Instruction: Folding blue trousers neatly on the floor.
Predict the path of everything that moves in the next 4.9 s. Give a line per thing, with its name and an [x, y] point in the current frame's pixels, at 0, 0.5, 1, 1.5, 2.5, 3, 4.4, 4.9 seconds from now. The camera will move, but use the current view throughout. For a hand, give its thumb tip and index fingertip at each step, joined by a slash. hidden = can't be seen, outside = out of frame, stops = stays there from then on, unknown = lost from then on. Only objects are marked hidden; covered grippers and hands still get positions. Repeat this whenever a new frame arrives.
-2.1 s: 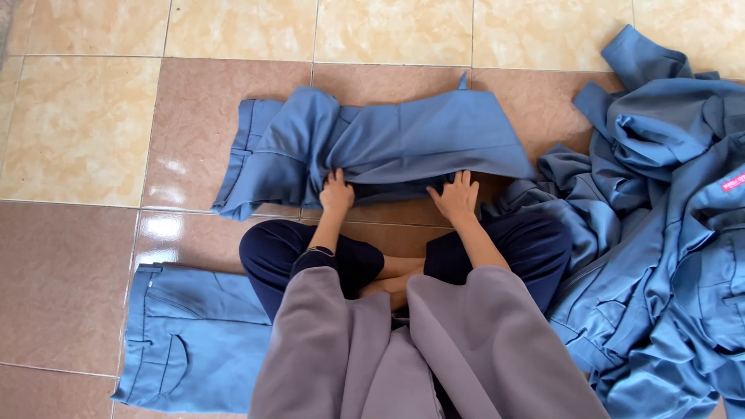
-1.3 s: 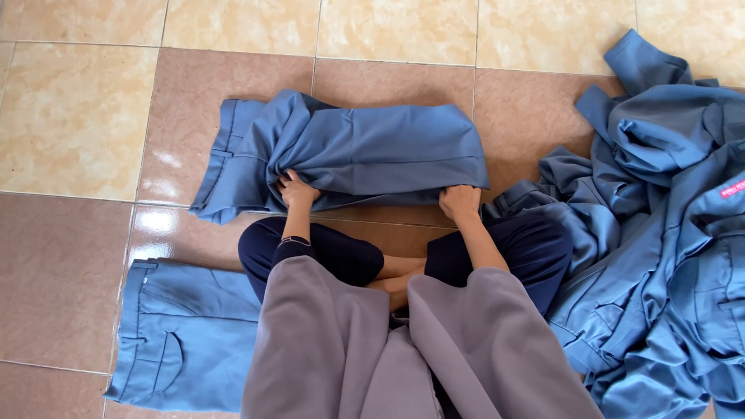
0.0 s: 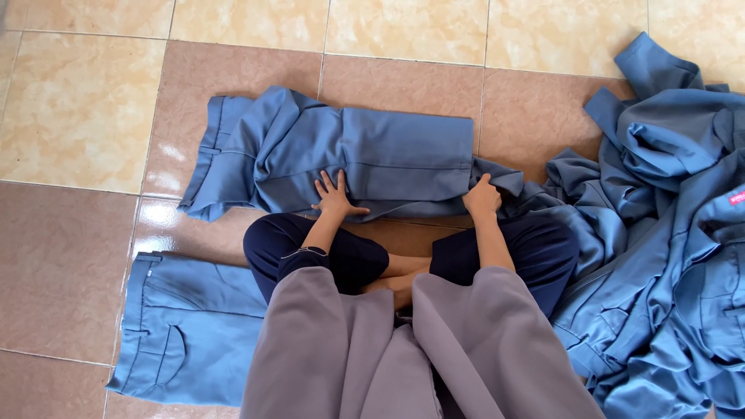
blue trousers: [338, 154] [306, 138] [317, 149] [324, 154] [328, 159] [328, 158] [331, 156] [339, 155]
left hand: [370, 212]/[339, 171] [312, 165]/[281, 158] [349, 181]/[349, 159] [371, 183]/[374, 178] [377, 212]/[382, 187] [351, 202]/[331, 172] [333, 196]/[330, 174] [353, 204]/[341, 175]
right hand: [469, 188]/[489, 174] [462, 170]/[454, 159] [455, 176]/[463, 173] [444, 172]/[457, 170] [430, 175]/[431, 162] [518, 160]/[510, 163] [511, 169]/[519, 163] [542, 150]/[540, 152]

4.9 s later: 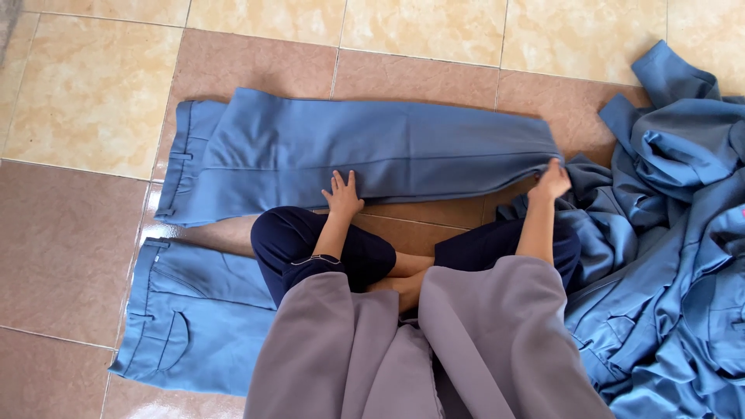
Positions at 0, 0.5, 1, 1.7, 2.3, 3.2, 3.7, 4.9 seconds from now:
blue trousers: [349, 151] [359, 155] [362, 153] [384, 151] [370, 144] [351, 146] [338, 144] [427, 157]
left hand: [360, 201]/[350, 171] [376, 214]/[366, 176] [377, 205]/[383, 188] [395, 203]/[364, 159] [381, 198]/[366, 177] [422, 176]/[417, 175] [343, 159]/[333, 150] [383, 190]/[364, 163]
right hand: [555, 154]/[552, 157] [549, 152]/[563, 150] [564, 149]/[567, 144] [599, 170]/[594, 168] [521, 154]/[528, 141] [418, 198]/[421, 186] [457, 176]/[470, 171] [545, 161]/[555, 151]

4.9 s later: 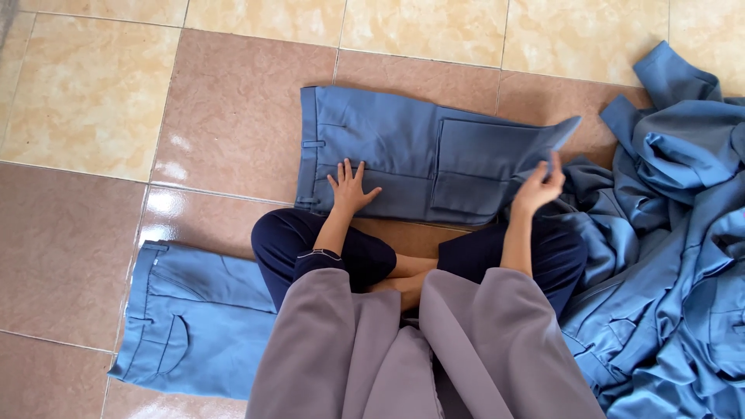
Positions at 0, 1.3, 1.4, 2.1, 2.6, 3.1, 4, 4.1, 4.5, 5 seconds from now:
blue trousers: [425, 157] [381, 153] [374, 152] [367, 152] [396, 153] [398, 152] [407, 140] [407, 140] [405, 149] [406, 151]
left hand: [381, 190]/[362, 162] [368, 153]/[363, 146] [334, 148]/[330, 142] [384, 214]/[353, 169] [346, 172]/[348, 151] [389, 225]/[365, 180] [368, 171]/[360, 165] [365, 170]/[359, 168] [362, 190]/[347, 186] [397, 194]/[380, 170]
right hand: [543, 162]/[553, 151] [445, 174]/[451, 164] [451, 172]/[457, 162] [424, 194]/[417, 189] [418, 198]/[419, 181] [439, 195]/[464, 191] [445, 177]/[452, 170] [445, 177]/[451, 170] [445, 187]/[457, 186] [441, 189]/[459, 175]

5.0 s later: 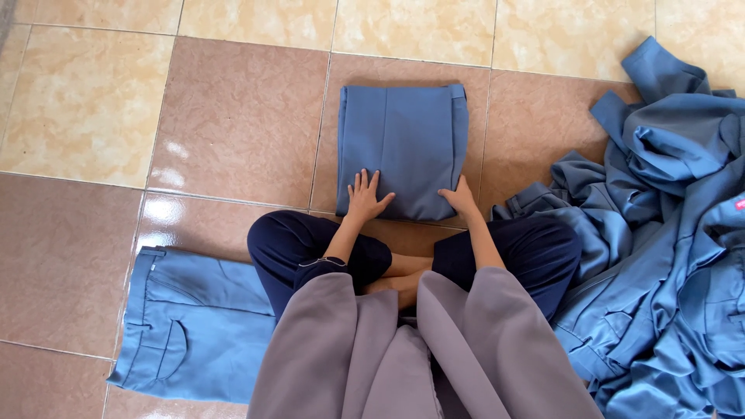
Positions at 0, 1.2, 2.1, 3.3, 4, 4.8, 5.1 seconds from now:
blue trousers: [402, 151] [433, 151] [403, 148] [403, 147] [411, 168] [412, 170] [418, 173]
left hand: [394, 194]/[377, 171] [376, 184]/[369, 187] [345, 185]/[341, 178] [368, 185]/[357, 190] [359, 185]/[348, 187] [368, 160]/[355, 163] [370, 159]/[370, 162]
right hand: [437, 188]/[455, 174] [377, 200]/[378, 186] [449, 187]/[459, 181] [438, 190]/[449, 182] [442, 216]/[466, 205] [450, 171]/[461, 171] [456, 167]/[468, 169]

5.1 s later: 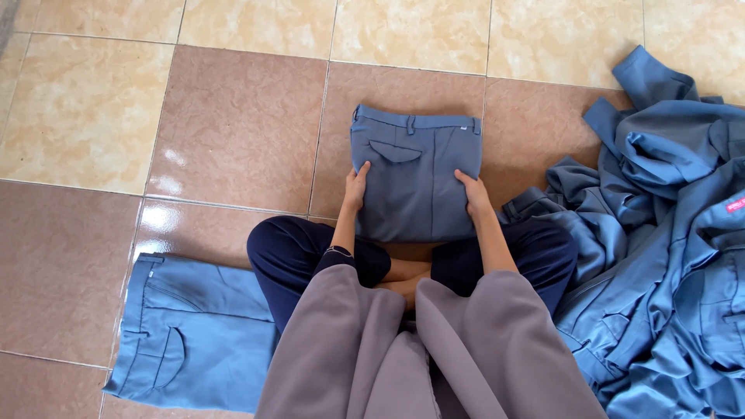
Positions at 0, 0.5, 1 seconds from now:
blue trousers: [417, 175] [424, 157] [382, 165]
left hand: [368, 161]/[369, 164] [356, 145]/[360, 148] [299, 170]/[307, 176]
right hand: [454, 169]/[466, 170] [479, 155]/[485, 151] [441, 156]/[454, 143]

